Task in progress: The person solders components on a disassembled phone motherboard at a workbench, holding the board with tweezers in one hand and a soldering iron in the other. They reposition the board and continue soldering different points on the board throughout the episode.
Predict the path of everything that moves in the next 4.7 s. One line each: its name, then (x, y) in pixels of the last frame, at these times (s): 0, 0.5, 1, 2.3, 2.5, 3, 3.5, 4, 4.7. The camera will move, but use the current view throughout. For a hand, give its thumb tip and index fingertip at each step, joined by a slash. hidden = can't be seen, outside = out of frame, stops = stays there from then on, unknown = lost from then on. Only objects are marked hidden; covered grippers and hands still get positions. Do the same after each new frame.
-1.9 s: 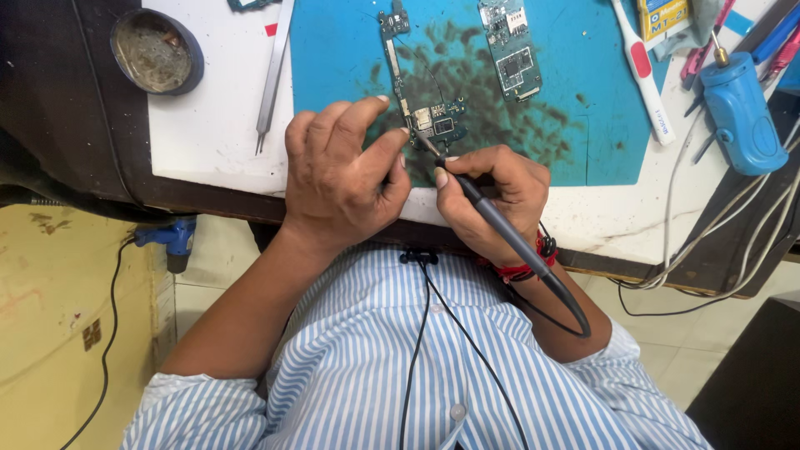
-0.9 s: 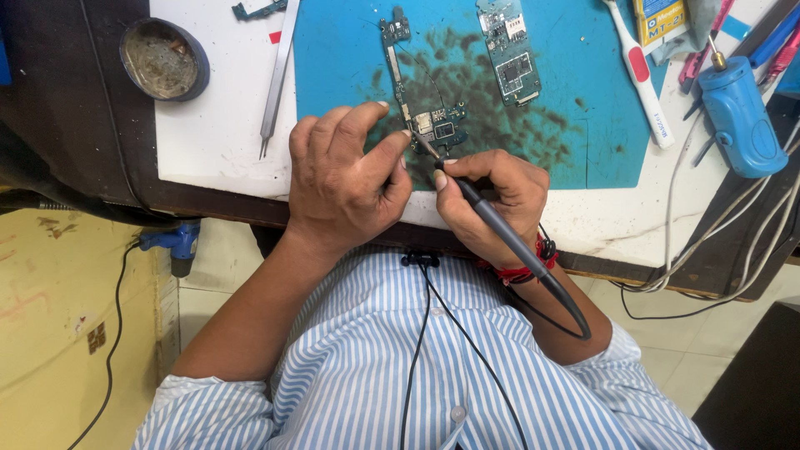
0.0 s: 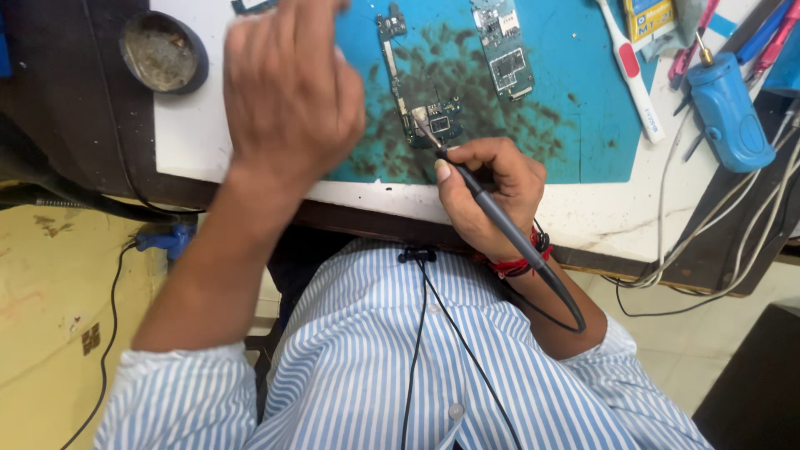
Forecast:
grey soldering iron: (488, 205) (488, 207) (488, 208) (505, 202) (510, 197) (525, 200) (498, 209) (491, 211) (489, 209)
metal tweezers: hidden hidden hidden (337, 121) (451, 168) (375, 184) (319, 120) (347, 126) (348, 123)
left hand: (325, 66)/(330, 35) outside/(301, 19) (318, 10)/(309, 21) (339, 141)/(328, 121) (414, 182)/(414, 157) (391, 192)/(397, 170) (379, 124)/(370, 114) (392, 123)/(381, 121) (394, 124)/(382, 121)
right hand: (445, 162)/(458, 155) (442, 164)/(456, 154) (444, 163)/(458, 153) (464, 157)/(474, 124) (469, 167)/(494, 134) (504, 171)/(514, 119) (448, 161)/(465, 160) (440, 165)/(454, 161) (439, 164)/(450, 160)

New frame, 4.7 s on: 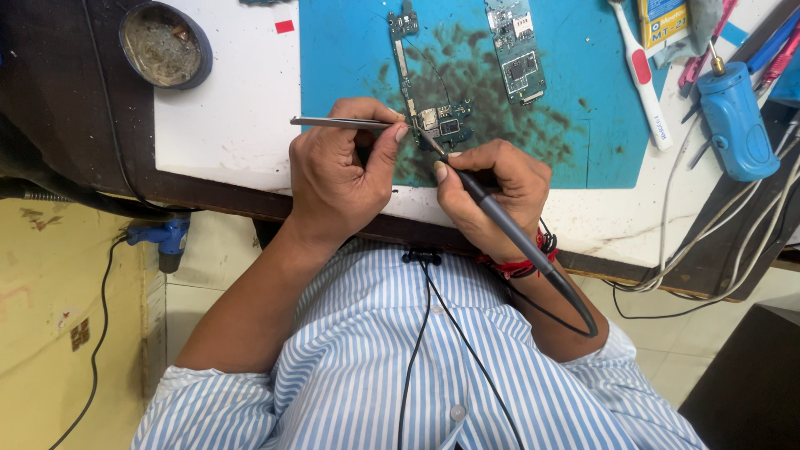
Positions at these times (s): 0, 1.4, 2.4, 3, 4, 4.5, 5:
grey soldering iron: (495, 212) (493, 211) (493, 210) (492, 208) (426, 140) (427, 159) (471, 196)
metal tweezers: (355, 122) (354, 123) (354, 123) (354, 123) (264, 130) (259, 130) (245, 127)
L-shaped green phone motherboard: (428, 111) (428, 111) (428, 111) (428, 111) (406, 59) (421, 101) (439, 105)
left hand: (402, 124)/(390, 121) (401, 123)/(391, 119) (402, 122)/(391, 122) (401, 123)/(390, 122) (324, 118)/(305, 108) (313, 117)/(289, 98) (298, 111)/(280, 99)
right hand: (445, 165)/(456, 162) (442, 164)/(453, 158) (441, 163)/(454, 157) (442, 160)/(455, 155) (404, 118)/(413, 73) (435, 121)/(423, 100) (437, 136)/(443, 121)

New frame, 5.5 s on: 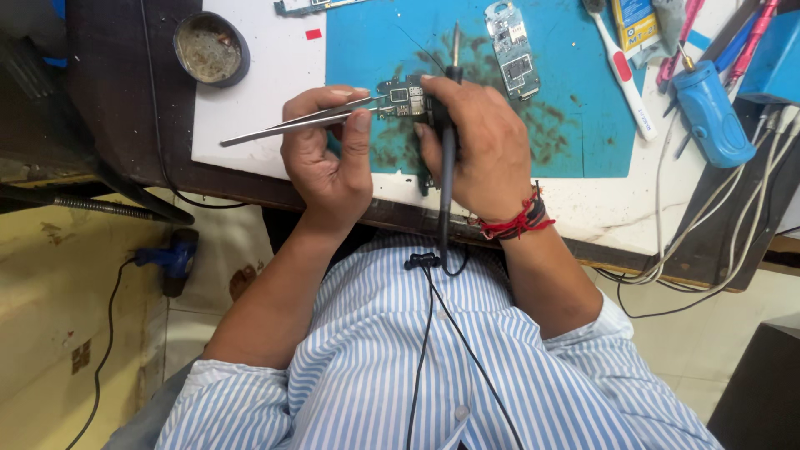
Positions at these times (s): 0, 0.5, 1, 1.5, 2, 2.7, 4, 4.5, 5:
grey soldering iron: (449, 135) (467, 153) (450, 141) (446, 141) (453, 146) (526, 191) (516, 192) stops
metal tweezers: (306, 121) (326, 120) (323, 127) (316, 115) (310, 113) (372, 114) stops
L-shaped green phone motherboard: (415, 105) (419, 110) (420, 117) (417, 117) (418, 113) (435, 124) stops
left hand: (365, 113)/(345, 99) (386, 112)/(367, 98) (380, 115)/(365, 103) (379, 106)/(361, 101) (370, 104)/(351, 90) (418, 111)/(407, 109) stops
right hand: (424, 131)/(429, 82) (437, 137)/(449, 91) (428, 131)/(429, 91) (432, 131)/(424, 94) (427, 126)/(435, 97) (477, 151)/(492, 145) (464, 156)/(474, 150) stops

